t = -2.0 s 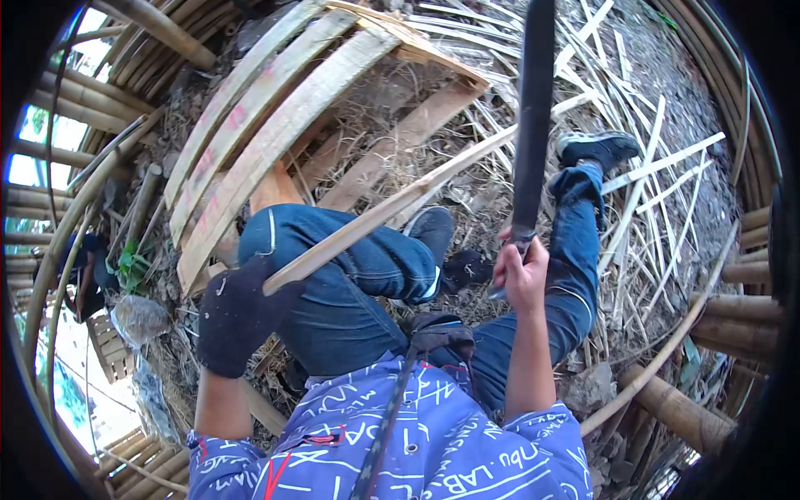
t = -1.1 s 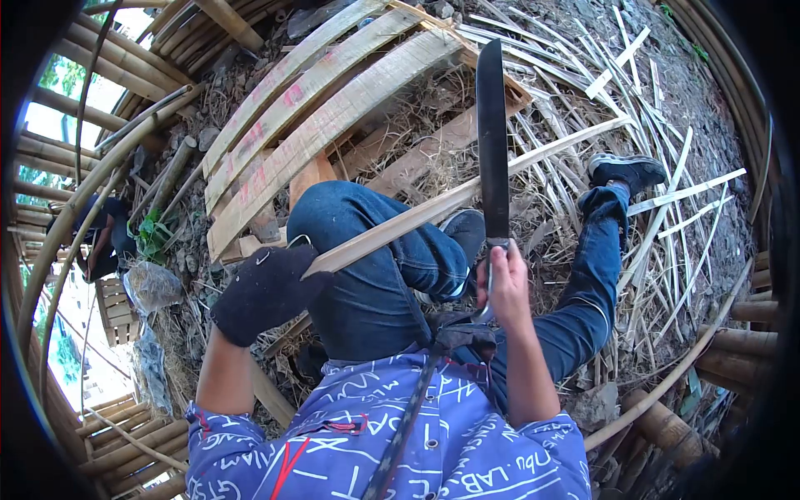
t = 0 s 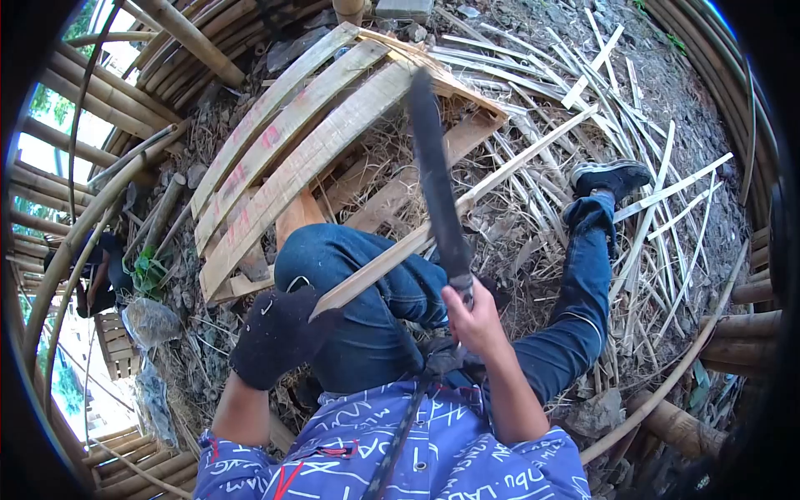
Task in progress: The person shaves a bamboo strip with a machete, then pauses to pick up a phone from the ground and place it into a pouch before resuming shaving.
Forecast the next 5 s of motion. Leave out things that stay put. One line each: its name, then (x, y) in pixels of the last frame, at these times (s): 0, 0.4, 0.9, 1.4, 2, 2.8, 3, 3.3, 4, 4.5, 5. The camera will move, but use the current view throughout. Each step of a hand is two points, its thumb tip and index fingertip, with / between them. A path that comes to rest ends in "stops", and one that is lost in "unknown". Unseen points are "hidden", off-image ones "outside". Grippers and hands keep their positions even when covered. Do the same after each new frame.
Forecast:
machete with a dark blade: (438, 194) (421, 200) (461, 180) (435, 189) (470, 193) (351, 219) (417, 200) (438, 166) (573, 171) (551, 176) (510, 185)
long bamboo strip: (460, 206) (460, 204) (455, 209) (462, 202) (469, 197) (469, 199) (460, 202) (470, 201) (469, 202) (474, 198) (472, 188)
left hand: (337, 313)/(314, 310) (346, 307)/(322, 306) (345, 309)/(326, 306) (350, 308)/(334, 302) (348, 319)/(328, 298) (327, 325)/(334, 285) (327, 324)/(335, 285) (330, 321)/(337, 288) (345, 323)/(352, 301) (328, 319)/(310, 291) (324, 308)/(307, 284)
right hand: (446, 284)/(451, 287) (454, 282)/(461, 288) (475, 269)/(487, 271) (467, 277)/(482, 277) (466, 286)/(481, 281) (429, 300)/(443, 297) (459, 269)/(468, 266) (452, 281)/(461, 285) (539, 251)/(554, 238) (529, 247)/(537, 241) (492, 254)/(499, 248)

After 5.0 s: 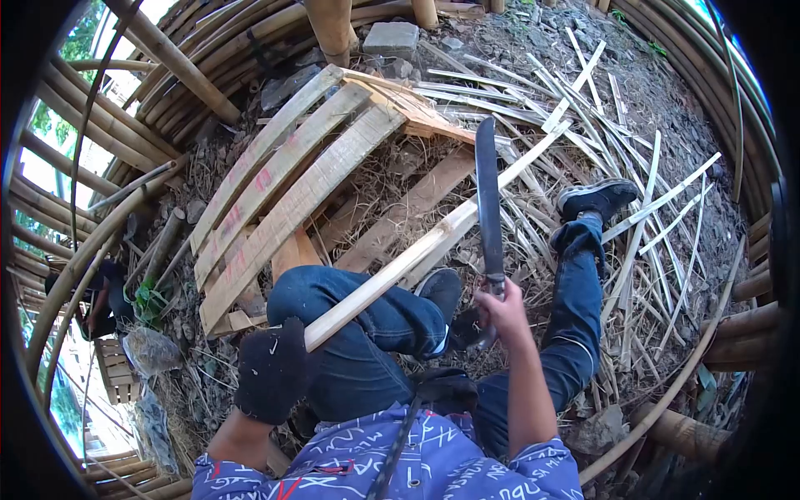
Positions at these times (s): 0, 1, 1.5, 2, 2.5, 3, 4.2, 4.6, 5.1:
machete with a dark blade: (490, 219) (499, 206) (473, 207) (475, 217) (460, 217) (461, 217) (461, 239) (470, 228) (460, 238)
long bamboo strip: (448, 226) (449, 222) (442, 228) (437, 232) (433, 233) (433, 232) (381, 265) (392, 254) (406, 252)
left hand: (314, 342)/(296, 321) (309, 346)/(298, 323) (304, 346)/(297, 326) (306, 351)/(298, 336) (313, 337)/(300, 334) (316, 337)/(299, 333) (305, 347)/(285, 334) (306, 341)/(284, 319) (308, 341)/(287, 320)
right hand: (475, 287)/(482, 280) (489, 282)/(492, 281) (486, 287)/(490, 284) (484, 293)/(485, 288) (481, 293)/(481, 283) (474, 301)/(476, 295) (465, 322)/(472, 317) (470, 311)/(475, 305) (466, 321)/(470, 315)

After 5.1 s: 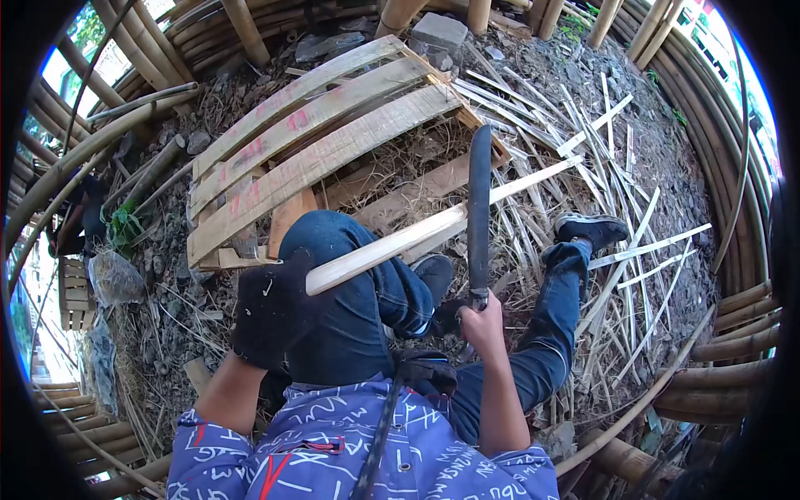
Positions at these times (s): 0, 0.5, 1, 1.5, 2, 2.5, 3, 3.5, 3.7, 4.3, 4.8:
machete with a dark blade: (479, 225) (487, 238) (509, 258) (499, 233) (490, 223) (474, 216) (479, 214) (473, 216) (469, 216) (472, 214) (488, 233)
long bamboo strip: (450, 217) (463, 242) (470, 345) (467, 235) (448, 198) (437, 197) (448, 194) (444, 196) (440, 197) (442, 194) (454, 196)
left hand: (326, 285)/(310, 258) (331, 301)/(306, 274) (347, 378)/(312, 371) (295, 316)/(274, 292) (306, 289)/(287, 246) (318, 283)/(290, 243) (325, 274)/(299, 237) (332, 273)/(296, 255) (332, 273)/(293, 259) (312, 282)/(313, 259) (302, 270)/(262, 265)
right hand: (467, 303)/(472, 298) (472, 318)/(478, 311) (480, 340)/(489, 336) (478, 320)/(486, 312) (476, 308)/(486, 299) (471, 304)/(479, 295) (473, 305)/(473, 290) (472, 306)/(472, 287) (470, 304)/(469, 285) (461, 303)/(465, 291) (473, 323)/(474, 305)

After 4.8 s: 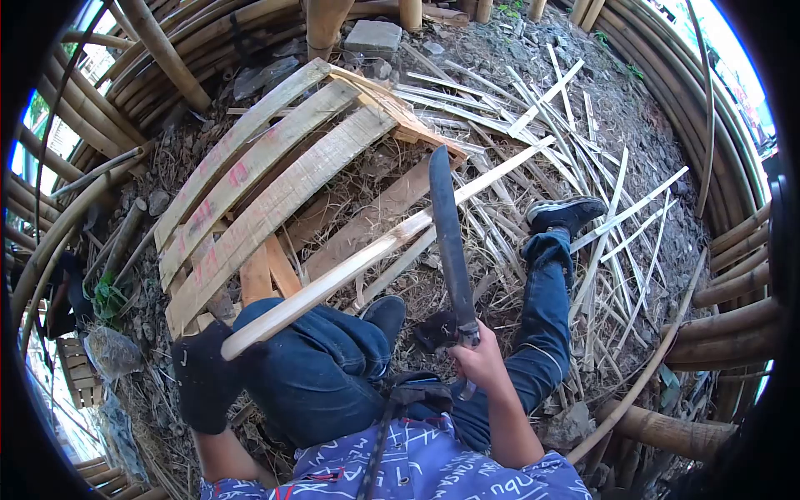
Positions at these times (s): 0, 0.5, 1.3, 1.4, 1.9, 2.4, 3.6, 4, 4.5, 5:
machete with a dark blade: (451, 252) (478, 247) (551, 217) (575, 225) (625, 311) (621, 340) (530, 269) (513, 217) (519, 226) (527, 222)
long bamboo strip: (402, 232) (282, 221) (34, 160) hidden hidden (758, 220) (371, 198) (440, 296) (443, 314) (432, 304)
left hand: (268, 344)/(230, 345) (113, 293)/(91, 273) unknown
right hand: (453, 346)/(452, 327) (463, 339)/(472, 326) (504, 358)/(517, 355) (517, 375)/(530, 369) (546, 406)/(562, 400) (550, 418)/(563, 414) (490, 380)/(503, 374) (458, 340)/(472, 335) (453, 304)/(469, 298) (477, 297)/(486, 295)

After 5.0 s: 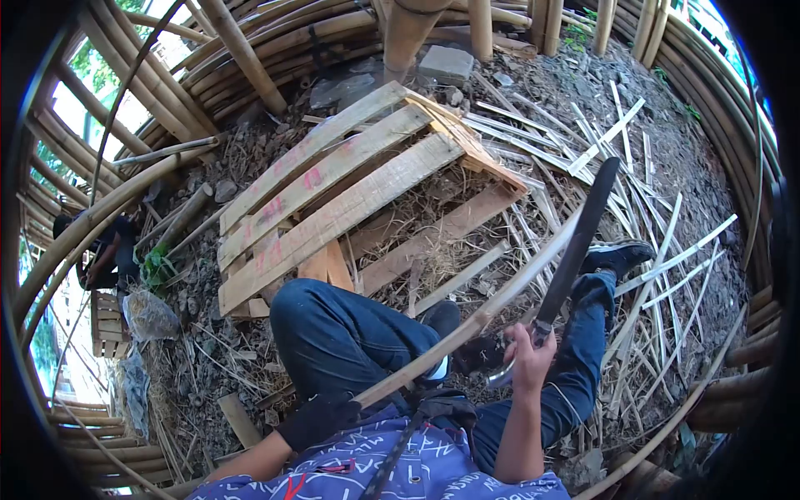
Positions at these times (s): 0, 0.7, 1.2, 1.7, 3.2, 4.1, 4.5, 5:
machete with a dark blade: (572, 257) (490, 285) (446, 302) (459, 306) (416, 318) (477, 282) (459, 293) (452, 306)
long bamboo strip: (475, 325) (454, 304) (458, 301) (470, 311) (472, 298) (469, 306) (463, 310) (476, 318)
left hand: (360, 418)/(356, 411) (362, 406)/(366, 396) (366, 407)/(358, 400) (372, 398)/(357, 407) (371, 397)/(355, 406) (376, 402)/(359, 406) (376, 400)/(359, 405) (377, 406)/(364, 409)
right hand: (517, 323)/(526, 322) (475, 366)/(490, 350) (468, 378)/(481, 357) (480, 374)/(492, 358) (478, 368)/(489, 361) (498, 354)/(506, 350) (488, 361)/(496, 353) (490, 367)/(499, 359)

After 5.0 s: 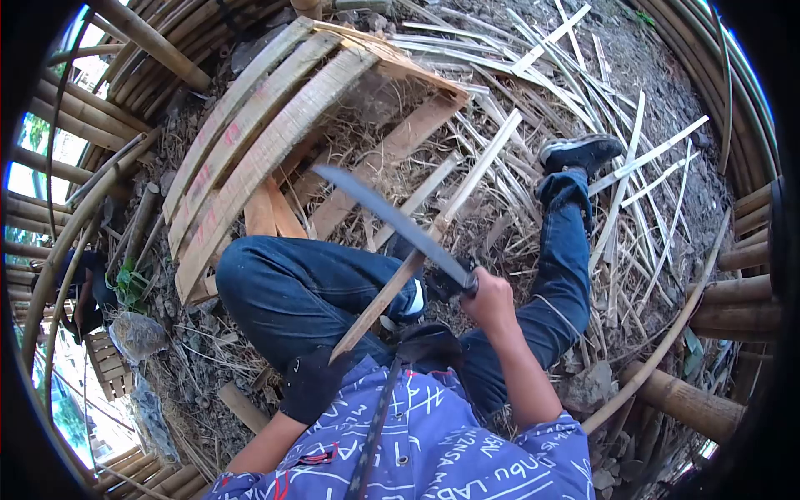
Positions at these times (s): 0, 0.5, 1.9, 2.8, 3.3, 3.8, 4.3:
machete with a dark blade: (406, 229) (379, 256) (465, 198) (444, 237) (431, 240) (433, 255) (450, 261)
long bamboo strip: (434, 235) (439, 254) (443, 254) (432, 248) (411, 279) stops
left hand: (348, 356)/(337, 363) (346, 360)/(340, 361) (342, 362)/(328, 367) (337, 372)/(333, 367) (336, 380)/(328, 376) (333, 378)/(328, 372) (329, 373)/(328, 373)
right hand: (465, 289)/(472, 278) (435, 319)/(446, 309) (482, 269)/(493, 278) (490, 289)/(504, 301) (470, 286)/(483, 304) (470, 299)/(479, 322) (479, 298)/(492, 317)

